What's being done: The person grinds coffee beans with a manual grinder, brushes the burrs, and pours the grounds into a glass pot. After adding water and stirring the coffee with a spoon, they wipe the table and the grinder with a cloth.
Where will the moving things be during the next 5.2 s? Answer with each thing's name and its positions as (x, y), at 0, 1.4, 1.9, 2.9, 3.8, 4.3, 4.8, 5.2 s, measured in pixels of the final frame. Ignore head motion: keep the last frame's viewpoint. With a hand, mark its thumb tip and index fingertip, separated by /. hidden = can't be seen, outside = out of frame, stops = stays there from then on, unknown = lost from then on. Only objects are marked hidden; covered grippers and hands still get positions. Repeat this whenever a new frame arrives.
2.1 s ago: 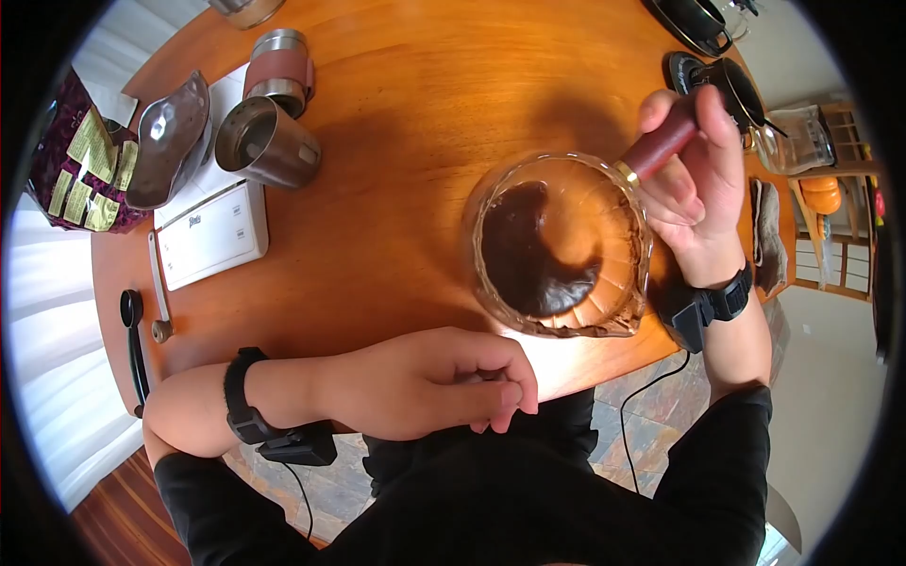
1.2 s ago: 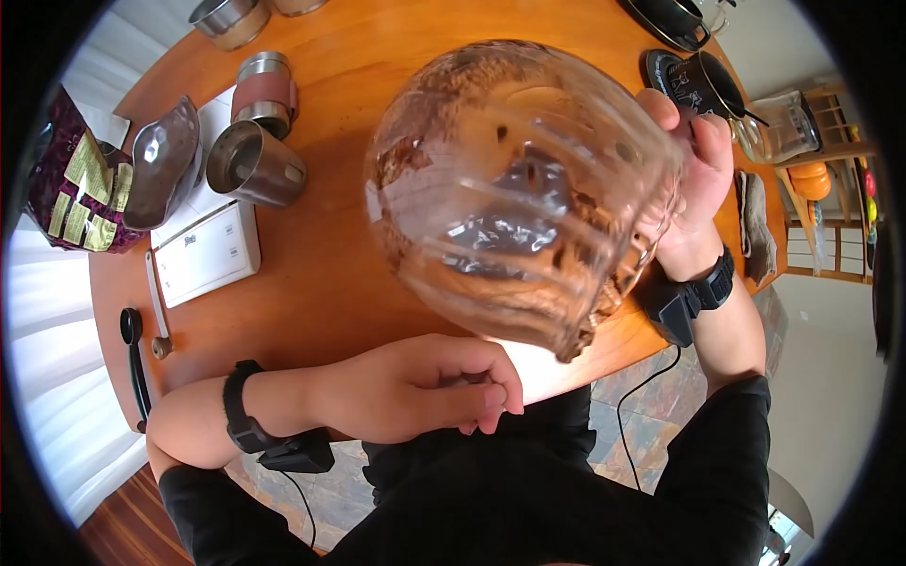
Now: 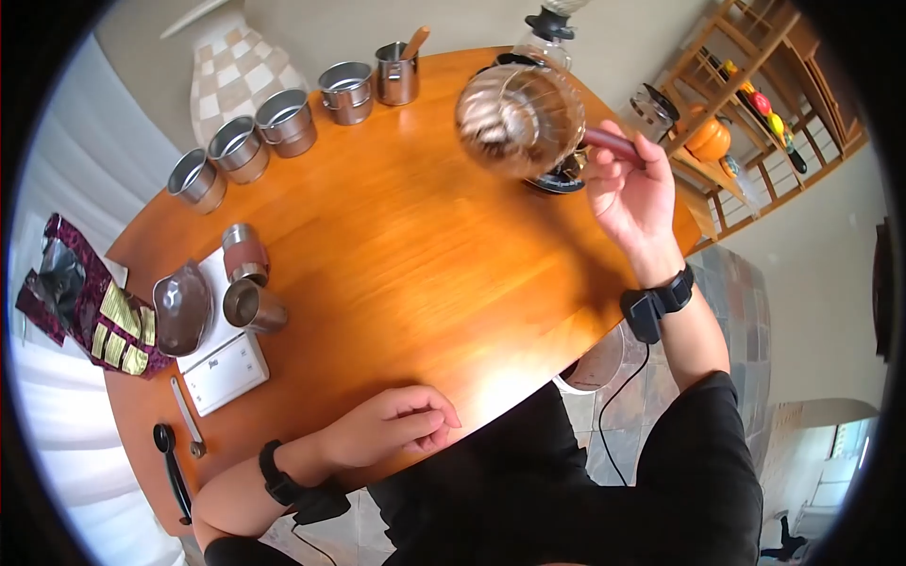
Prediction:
glass pot with reddish wooden handle: (520, 120) (606, 82) (596, 82) (580, 97) (581, 107) (575, 106) (610, 96) (619, 98)
right hand: (642, 137)/(604, 123) (661, 151)/(642, 119) (652, 158)/(635, 122) (637, 150)/(620, 123) (629, 173)/(617, 139) (632, 173)/(619, 138) (665, 141)/(646, 119) (687, 135)/(663, 119)

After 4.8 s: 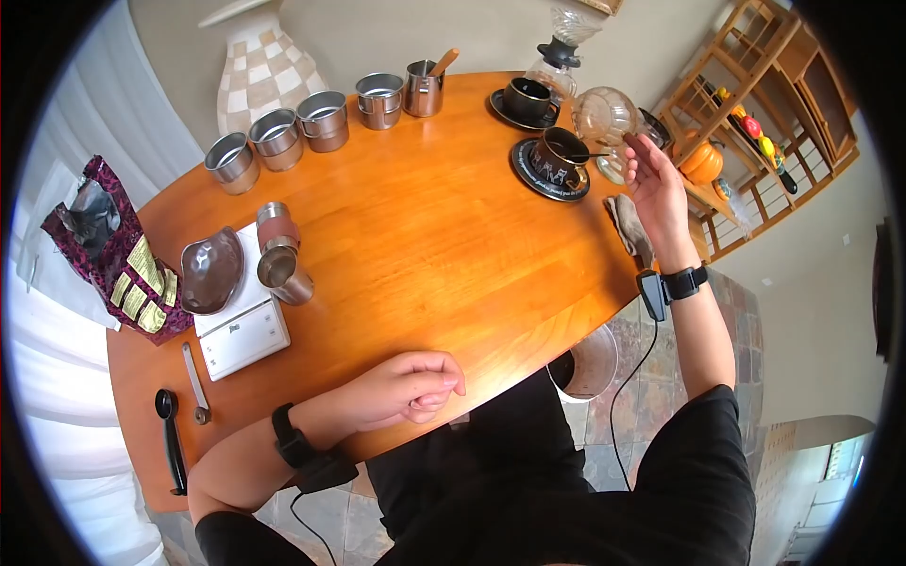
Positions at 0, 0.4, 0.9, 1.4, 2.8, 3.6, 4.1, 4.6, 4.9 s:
glass pot with reddish wooden handle: (607, 117) (615, 119) (499, 123) (460, 127) (474, 121) stops
gold spoon with black handle: (592, 156) (592, 156) (592, 156) (592, 156) (581, 132) (585, 137) (587, 135) (583, 128) (582, 126)
right hand: (653, 155)/(638, 137) (672, 150)/(653, 137) (577, 128)/(547, 128) (523, 137)/(499, 137) (591, 124)/(584, 130) (596, 132)/(588, 137) (594, 129)/(589, 134) (591, 124)/(585, 130) (588, 123)/(583, 129)

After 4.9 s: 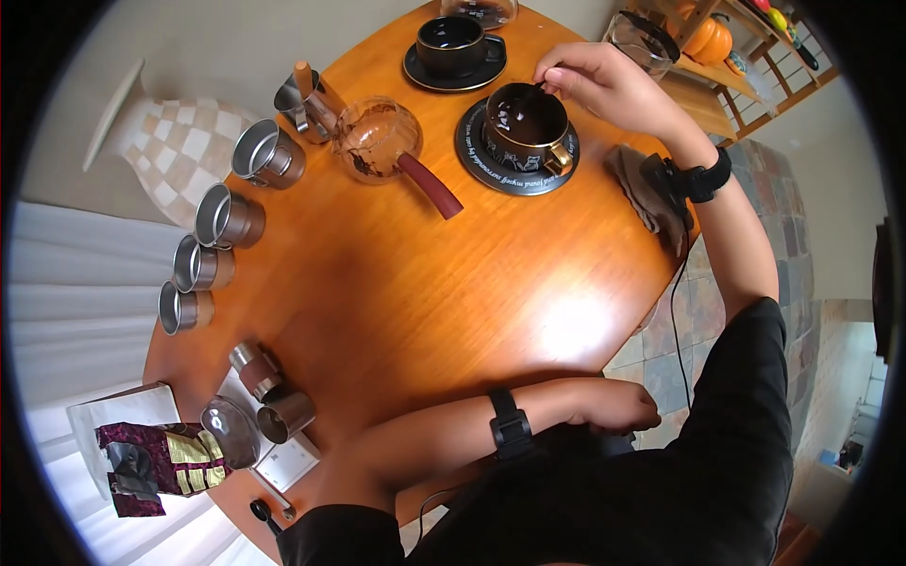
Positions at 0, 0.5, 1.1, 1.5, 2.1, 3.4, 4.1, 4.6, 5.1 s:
right hand: (549, 77)/(544, 85) (542, 75)/(547, 79) (539, 70)/(549, 77) (535, 66)/(547, 74) (521, 57)/(534, 70) (528, 55)/(544, 64) (546, 46)/(555, 66) (528, 58)/(543, 74) (546, 65)/(552, 69)

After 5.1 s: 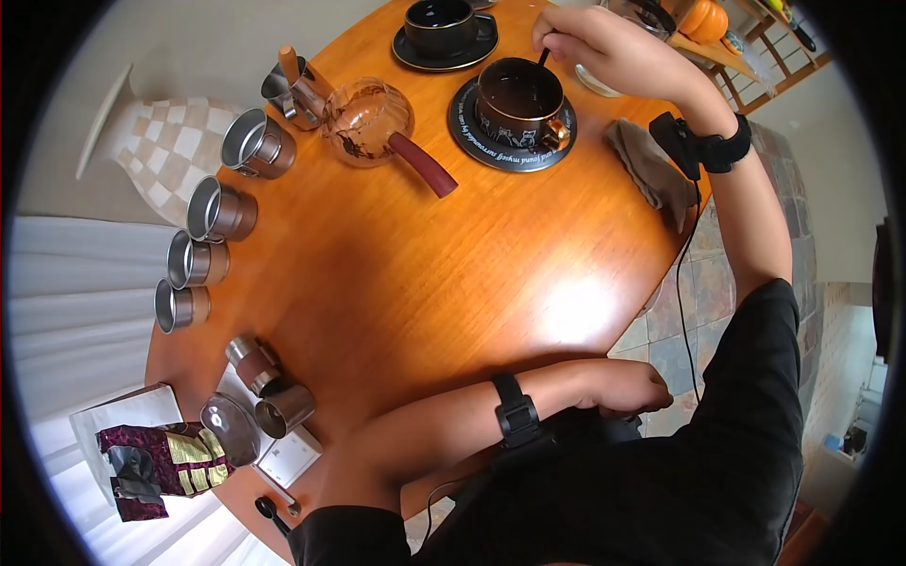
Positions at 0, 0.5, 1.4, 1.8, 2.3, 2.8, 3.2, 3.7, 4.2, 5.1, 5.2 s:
gold spoon with black handle: (542, 61) (544, 63) (541, 60) (539, 79) (556, 57) (557, 84) (544, 79) (579, 36) (579, 34) (559, 79) (548, 89)
right hand: (537, 36)/(544, 40) (528, 43)/(528, 44) (581, 29)/(569, 37) (552, 60)/(543, 69) (594, 33)/(582, 46) (578, 59)/(569, 64) (594, 50)/(575, 55) (640, 27)/(620, 28) (657, 20)/(635, 15) (558, 54)/(553, 52) (544, 54)/(539, 53)

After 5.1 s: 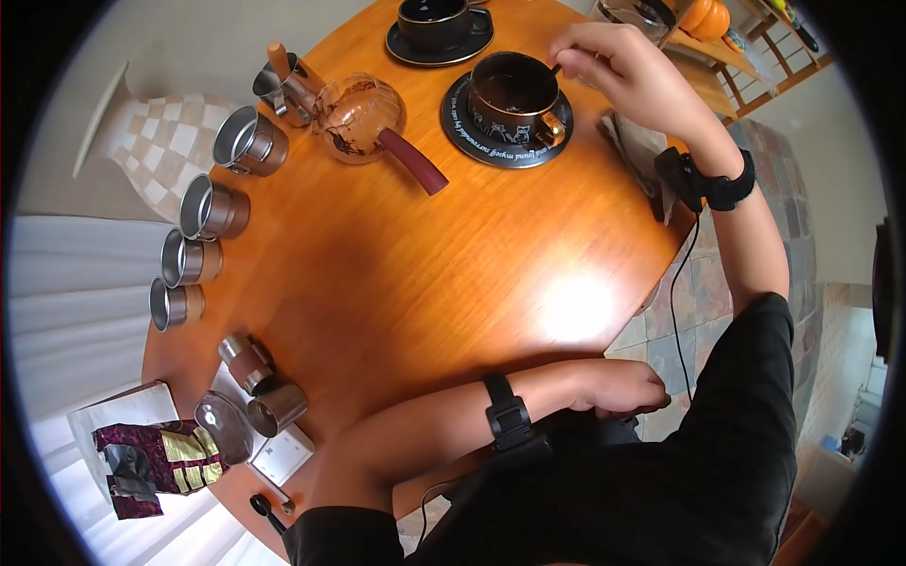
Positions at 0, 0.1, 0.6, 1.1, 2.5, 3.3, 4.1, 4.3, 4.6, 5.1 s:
gold spoon with black handle: (553, 72) (543, 83) (543, 71) (536, 61) (484, 69) (521, 49) (543, 71) (507, 71) (546, 59) (518, 63)
right hand: (553, 46)/(548, 44) (538, 46)/(533, 46) (556, 44)/(556, 45) (532, 30)/(537, 36) (505, 44)/(510, 55) (495, 30)/(499, 35) (536, 37)/(542, 44) (530, 50)/(523, 58) (540, 36)/(536, 38) (528, 36)/(528, 51)

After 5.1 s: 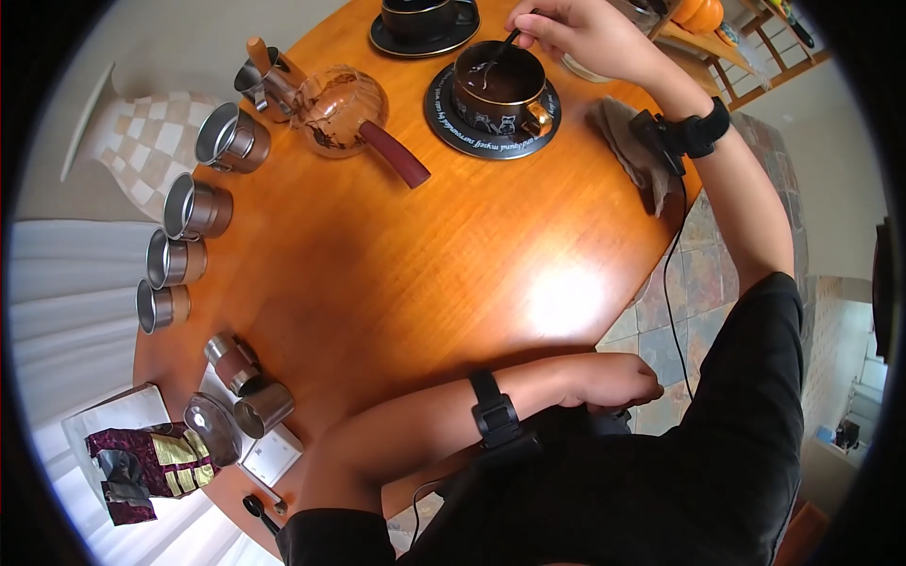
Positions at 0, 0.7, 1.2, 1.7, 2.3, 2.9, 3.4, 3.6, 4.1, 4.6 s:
glass pot with reddish wooden handle: (343, 112) (343, 112) (343, 112) (343, 112) (343, 112) (343, 112) (343, 112) (343, 112) (344, 112) (403, 165)
gold spoon with black handle: (501, 51) (511, 58) (527, 59) (527, 36) (529, 49) (552, 67) (567, 67) stops
gray-brown cloth: (633, 151) (633, 151) (633, 151) (633, 151) (633, 151) (633, 151) (592, 200) (556, 260) (542, 315) (615, 262)
left hand: (656, 391)/(635, 408) (656, 391)/(635, 406) (655, 392)/(635, 406) (654, 391)/(635, 406) (653, 392)/(633, 407) (654, 395)/(632, 403) (655, 399)/(637, 408) (656, 392)/(643, 407) (397, 146)/(404, 155) (397, 241)/(416, 260)
right hand: (512, 24)/(513, 39) (519, 30)/(513, 34) (553, 27)/(543, 42) (569, 7)/(554, 18) (583, 12)/(565, 13) (587, 75)/(579, 61) (630, 245)/(623, 218) (594, 301)/(584, 274) (593, 341)/(581, 330) (649, 285)/(647, 261)

